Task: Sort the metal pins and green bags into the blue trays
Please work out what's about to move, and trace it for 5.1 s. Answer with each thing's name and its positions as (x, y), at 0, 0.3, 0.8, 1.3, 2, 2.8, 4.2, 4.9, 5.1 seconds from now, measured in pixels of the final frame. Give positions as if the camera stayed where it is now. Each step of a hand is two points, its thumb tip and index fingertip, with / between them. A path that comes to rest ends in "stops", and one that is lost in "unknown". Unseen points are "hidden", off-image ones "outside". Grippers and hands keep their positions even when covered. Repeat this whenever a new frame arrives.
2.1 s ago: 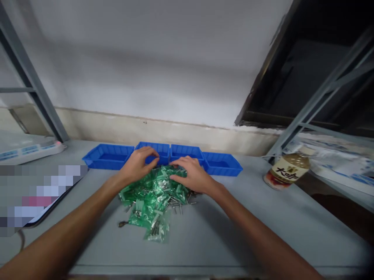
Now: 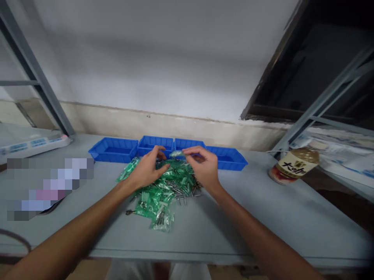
small green bag of screws: (176, 154) (161, 141) (152, 145) (152, 145) (152, 145) (152, 145) hidden hidden hidden
small green bag of screws: hidden hidden (169, 166) (176, 155) (171, 159) (163, 142) (163, 142) hidden hidden
small green bag of screws: hidden hidden hidden hidden hidden (181, 165) (171, 158) (160, 145) (160, 145)
left hand: (169, 165)/(168, 152) (173, 183)/(173, 166) (172, 174)/(175, 163) (171, 160)/(169, 153) (162, 154)/(164, 145) (175, 177)/(174, 164) (165, 155)/(166, 158) (170, 168)/(176, 163) (169, 167)/(177, 165)
right hand: (187, 153)/(184, 153) (173, 141)/(165, 139) (180, 164)/(175, 156) (177, 160)/(180, 159) (183, 152)/(181, 152) (190, 162)/(184, 159) (184, 161)/(178, 162) (179, 153)/(176, 151) (178, 157)/(180, 149)

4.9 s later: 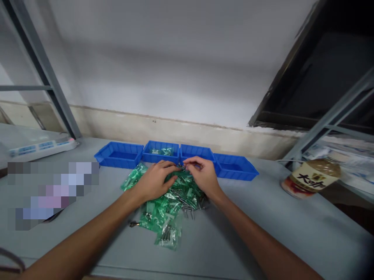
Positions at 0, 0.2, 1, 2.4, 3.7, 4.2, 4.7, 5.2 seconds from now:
small green bag of screws: hidden (181, 174) (180, 156) (167, 152) hidden hidden hidden hidden
small green bag of screws: hidden hidden hidden (178, 179) (185, 172) (184, 167) (165, 153) (165, 153)
left hand: (176, 176)/(183, 171) (175, 175)/(184, 173) (175, 163)/(175, 156) (178, 187)/(181, 174) (178, 164)/(177, 165) (175, 166)/(170, 159) (177, 188)/(174, 171) (177, 187)/(176, 168)
right hand: (187, 161)/(184, 159) (185, 165)/(187, 157) (187, 164)/(187, 155) (190, 162)/(189, 163) (191, 167)/(191, 165) (188, 167)/(188, 163) (186, 148)/(185, 146) (191, 168)/(188, 169)

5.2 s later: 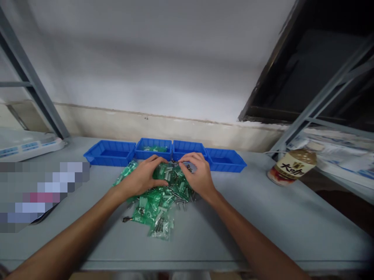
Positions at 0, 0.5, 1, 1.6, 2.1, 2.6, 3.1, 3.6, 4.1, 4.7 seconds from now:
small green bag of screws: (163, 170) (161, 155) (168, 159) (169, 162) (168, 160) (168, 139) (162, 148) (162, 148) hidden hidden
small green bag of screws: hidden hidden hidden hidden hidden hidden hidden (167, 169) (171, 164) (175, 138)
left hand: (169, 182)/(168, 164) (159, 161)/(157, 148) (163, 165)/(165, 162) (162, 161)/(165, 160) (166, 162)/(163, 153) (161, 161)/(161, 165) (168, 174)/(168, 169) (167, 172)/(169, 164) (170, 162)/(166, 152) (177, 140)/(173, 144)
right hand: (182, 163)/(179, 164) (177, 167)/(173, 159) (175, 163)/(174, 156) (177, 165)/(176, 163) (178, 166)/(174, 164) (176, 151)/(174, 143) (183, 156)/(179, 155) (181, 166)/(174, 164) (175, 165)/(174, 163) (180, 138)/(182, 140)

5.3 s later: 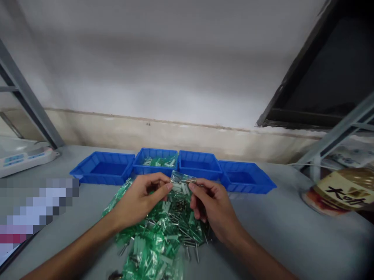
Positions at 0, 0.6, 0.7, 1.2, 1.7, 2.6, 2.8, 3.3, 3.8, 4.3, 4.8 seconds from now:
small green bag of screws: (181, 184) (185, 194) (184, 195) (182, 191) (183, 190) (162, 165) (162, 165) (162, 165) (162, 165) hidden hidden
small green bag of screws: hidden hidden hidden hidden hidden hidden hidden (187, 201) (191, 197) (195, 196) (188, 197)
left hand: (174, 185)/(173, 190) (176, 190)/(177, 190) (177, 191)/(177, 189) (179, 194)/(173, 182) (181, 197)/(177, 187) (159, 173)/(157, 167) (159, 174)/(160, 168) (180, 204)/(183, 204) (180, 206)/(184, 205) (180, 206)/(184, 205) (186, 201)/(183, 196)
right hand: (188, 182)/(186, 190) (197, 188)/(192, 192) (193, 194)/(191, 193) (189, 197)/(191, 180) (189, 197)/(190, 185) (188, 207)/(180, 200) (188, 206)/(181, 197) (191, 199)/(183, 194) (194, 202)/(187, 192) (196, 193)/(190, 183) (194, 191)/(197, 180)

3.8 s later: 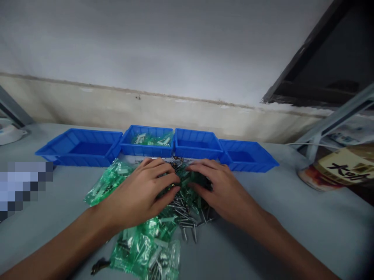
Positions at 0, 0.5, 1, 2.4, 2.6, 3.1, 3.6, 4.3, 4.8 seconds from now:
small green bag of screws: (188, 177) (194, 176) (186, 178) (161, 141) (145, 135) (140, 138) stops
small green bag of screws: hidden hidden hidden (188, 175) (188, 175) (186, 177) (185, 171) (181, 174) (182, 169)
left hand: (177, 188)/(180, 186) (177, 187)/(181, 186) (184, 182)/(180, 176) (153, 146)/(150, 140) (146, 143)/(140, 131) (167, 172)/(170, 167) (179, 181)/(179, 163) (176, 184)/(181, 159) (172, 179)/(175, 150)
right hand: (192, 183)/(184, 173) (195, 173)/(189, 163) (194, 170)/(197, 158) (195, 171)/(191, 162) (196, 172)/(192, 164) (194, 187)/(181, 168) (194, 181)/(186, 157) (190, 183)/(191, 151) (184, 182)/(185, 173)

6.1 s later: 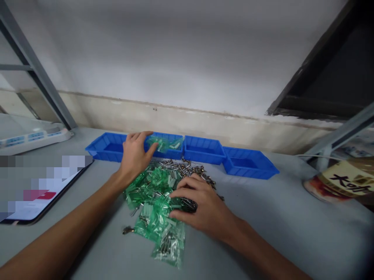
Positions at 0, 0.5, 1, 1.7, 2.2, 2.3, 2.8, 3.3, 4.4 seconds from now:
small green bag of screws: (178, 203) (179, 195) (181, 177) (184, 168) (194, 160) (195, 157) (189, 163) (182, 145) (164, 137)
left hand: (157, 143)/(155, 134) (169, 157)/(170, 151) (175, 162)/(177, 149) (186, 168)/(186, 160) (182, 172)/(191, 167) (185, 175)/(191, 169) (181, 167)/(181, 152) (179, 136)/(180, 131) (154, 131)/(153, 128)
right hand: (171, 213)/(169, 200) (175, 202)/(170, 191) (191, 177)/(188, 170) (194, 177)/(187, 180) (194, 170)/(188, 173) (196, 167)/(188, 171) (190, 171)/(190, 171) (194, 136)/(189, 134) (183, 146)/(178, 143)

